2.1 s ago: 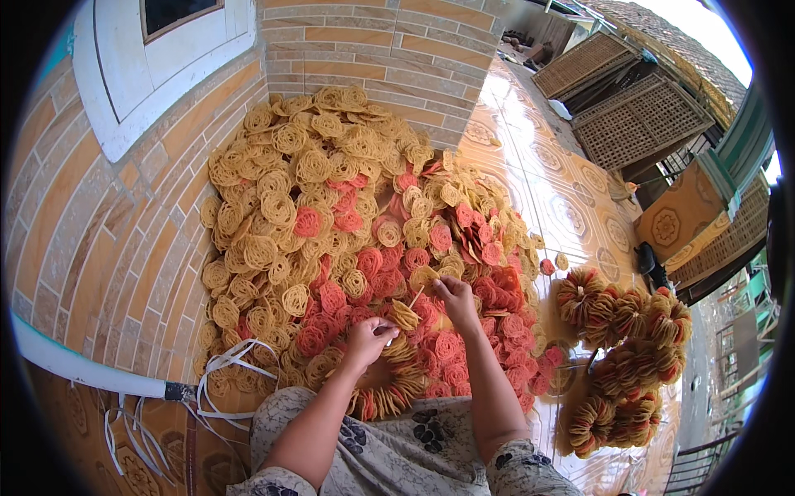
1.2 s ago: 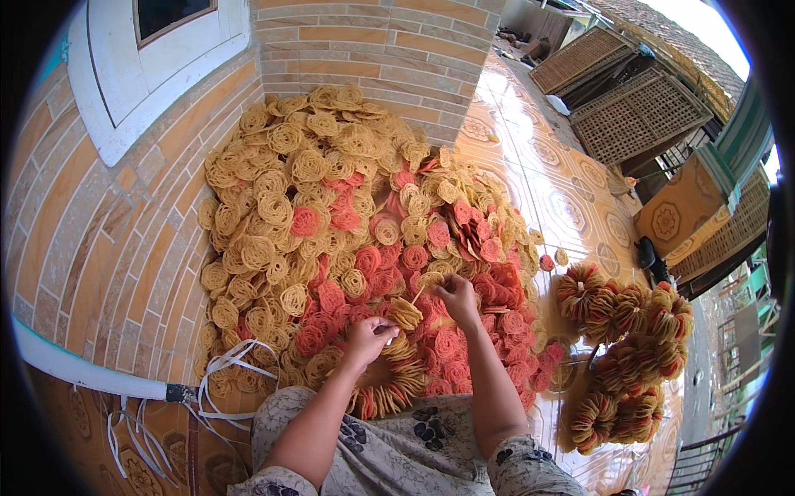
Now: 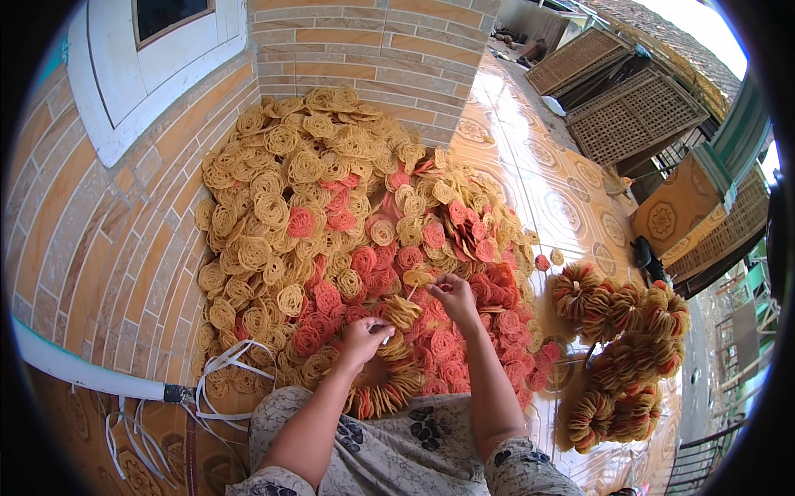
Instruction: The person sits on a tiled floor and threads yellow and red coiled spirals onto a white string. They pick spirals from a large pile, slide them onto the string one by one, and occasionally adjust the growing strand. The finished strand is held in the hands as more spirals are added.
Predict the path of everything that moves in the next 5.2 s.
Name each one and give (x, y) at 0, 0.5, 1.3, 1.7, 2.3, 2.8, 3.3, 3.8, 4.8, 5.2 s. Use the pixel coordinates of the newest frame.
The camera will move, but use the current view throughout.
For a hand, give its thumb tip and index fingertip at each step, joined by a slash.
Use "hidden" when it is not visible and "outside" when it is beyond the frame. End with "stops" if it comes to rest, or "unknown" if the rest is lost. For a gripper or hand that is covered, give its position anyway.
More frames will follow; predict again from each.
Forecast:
strand of spirals on white string: (396, 379) (395, 378) (396, 378) (395, 378) (396, 377) (397, 377) (397, 378) (395, 374) (470, 367) (457, 361)
thin wooden threading needle: (411, 294) (412, 291) hidden hidden hidden hidden hidden hidden (605, 348) (578, 363)
red coiled spiral: hidden hidden hidden hidden (425, 285) (422, 284) (419, 286) (427, 306) hidden hidden
left hand: (392, 329)/(391, 327) (390, 328)/(388, 326) (392, 326)/(390, 324) (392, 326)/(389, 324) (394, 329)/(391, 327) (394, 327)/(391, 326) (396, 328)/(393, 327) (393, 319)/(389, 308) (342, 330)/(352, 340) (344, 327)/(357, 335)
right hand: (427, 286)/(435, 288) (436, 282)/(437, 274) (432, 279)/(429, 280) (436, 298)/(433, 288) (439, 282)/(441, 286) (435, 282)/(438, 284) (433, 284)/(436, 283) (440, 299)/(447, 303) (645, 322)/(653, 324) (602, 339)/(611, 350)

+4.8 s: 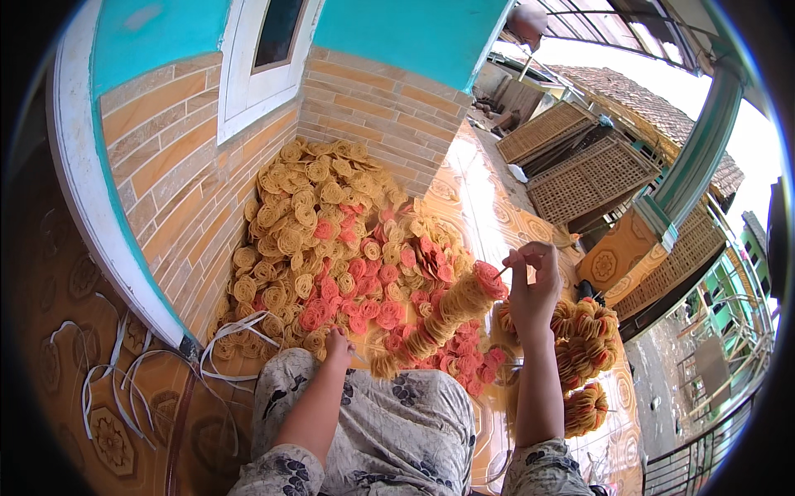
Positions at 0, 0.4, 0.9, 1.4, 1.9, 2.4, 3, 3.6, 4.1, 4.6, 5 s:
strand of spirals on white string: (435, 327) (426, 322) (412, 341) (408, 350) (386, 352) (432, 327) (418, 326) (405, 331) (411, 342) (415, 347) (418, 347)
thin wooden threading needle: (504, 269) (493, 280) (455, 304) (482, 315) hidden hidden (486, 283) (466, 302) (440, 320) (435, 331) (432, 333)
left hand: (331, 325)/(339, 332) (335, 318)/(344, 326) (420, 332)/(414, 304) (346, 306)/(341, 297) (289, 318)/(292, 316) (291, 324)/(304, 321) (401, 329)/(389, 305) (400, 339)/(386, 304) (420, 341)/(417, 328) (414, 339)/(411, 333) (413, 340)/(409, 333)
right hand: (523, 256)/(527, 255) (504, 268)/(508, 271) (463, 291)/(468, 293) (490, 307)/(494, 312) (458, 353)/(458, 357) (522, 299)/(513, 308) (468, 285)/(464, 296) (445, 307)/(444, 314) (442, 318)/(435, 323) (458, 323)/(443, 327) (455, 327)/(443, 329)

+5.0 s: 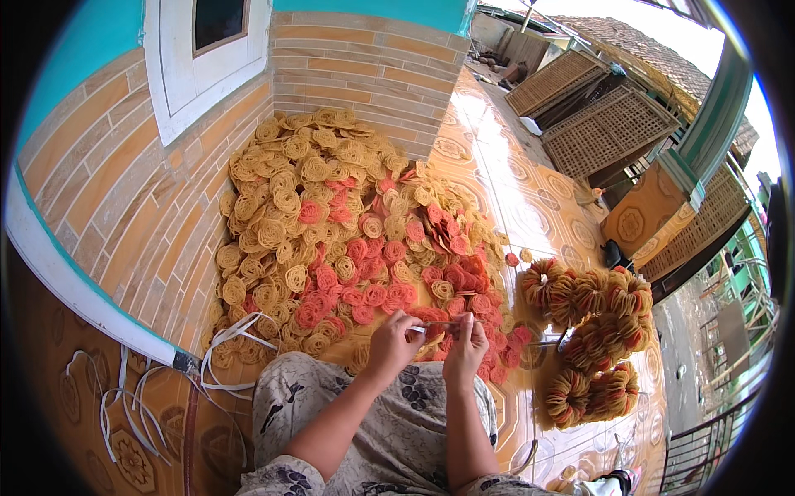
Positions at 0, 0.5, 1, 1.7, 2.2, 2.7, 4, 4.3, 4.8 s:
strand of spirals on white string: (429, 341) (423, 341) (426, 343) (402, 342) (374, 336) (365, 335) (417, 377) (431, 383) (438, 380)
thin wooden threading needle: (445, 324) (434, 323) (445, 325) (473, 329) stops
left hand: (423, 332)/(418, 325) (420, 327)/(417, 324) (423, 331)/(421, 326) (402, 316)/(398, 312) (269, 282)/(284, 296) (266, 302)/(265, 302) (322, 296)/(330, 296) (334, 307)/(340, 311) (341, 306)/(345, 310)
right hand: (471, 316)/(456, 319) (456, 319)/(445, 322) (468, 317)/(454, 319) (411, 326)/(411, 315) (451, 315)/(452, 317) (445, 326)/(446, 325) (525, 421)/(522, 421) (527, 436)/(529, 434) (536, 400)/(536, 400)

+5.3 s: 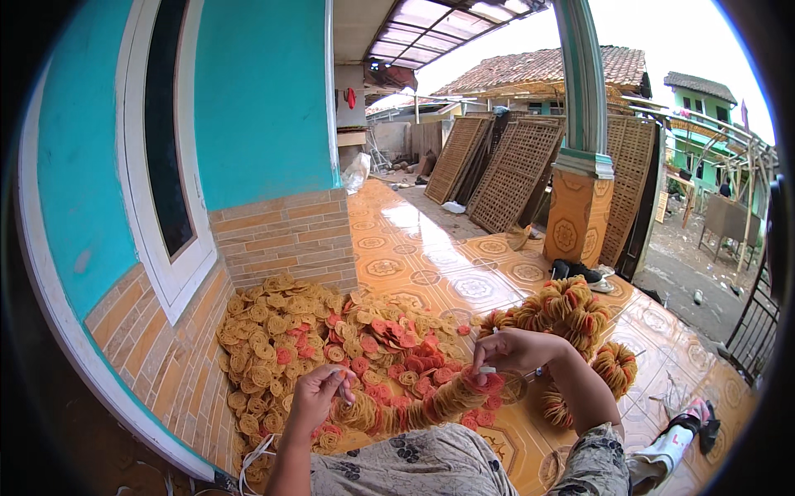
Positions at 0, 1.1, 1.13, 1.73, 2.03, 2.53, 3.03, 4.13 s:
strand of spirals on white string: (410, 415) (391, 473) (388, 474) (393, 479) (390, 487) (386, 485) (386, 481) (394, 484)
left hand: (346, 375)/(356, 375) (389, 443)/(387, 451) (388, 441)/(387, 452) (396, 478)/(385, 478) (371, 492)/outside (363, 495)/outside (359, 475)/(370, 484) (354, 489)/(364, 493)
right hand: (481, 370)/(476, 374) (398, 461)/(390, 451) (399, 464)/(389, 451) (397, 472)/(399, 480) (410, 461)/(413, 468) (405, 466)/(409, 467) (398, 448)/(399, 457) (417, 461)/(422, 463)

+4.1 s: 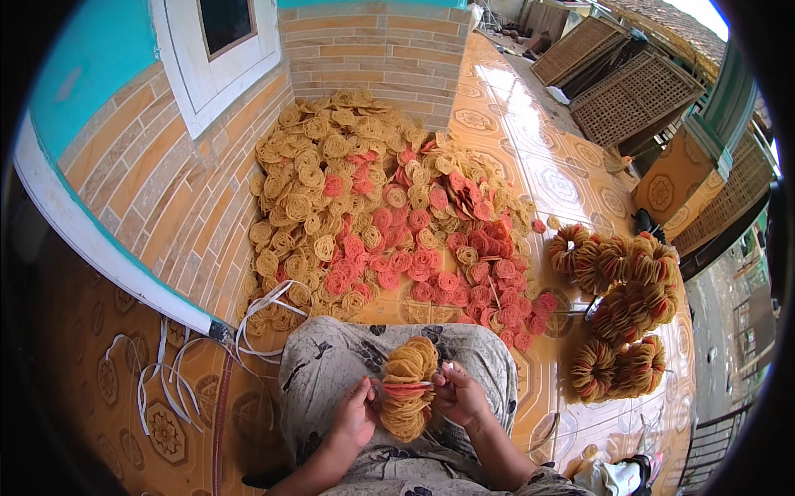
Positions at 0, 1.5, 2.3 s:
left hand: (362, 379)/(371, 388) (400, 405)/(395, 404) (396, 389)/(387, 379)
right hand: (443, 369)/(447, 375) (427, 361)/(422, 371) (386, 395)/(386, 387)

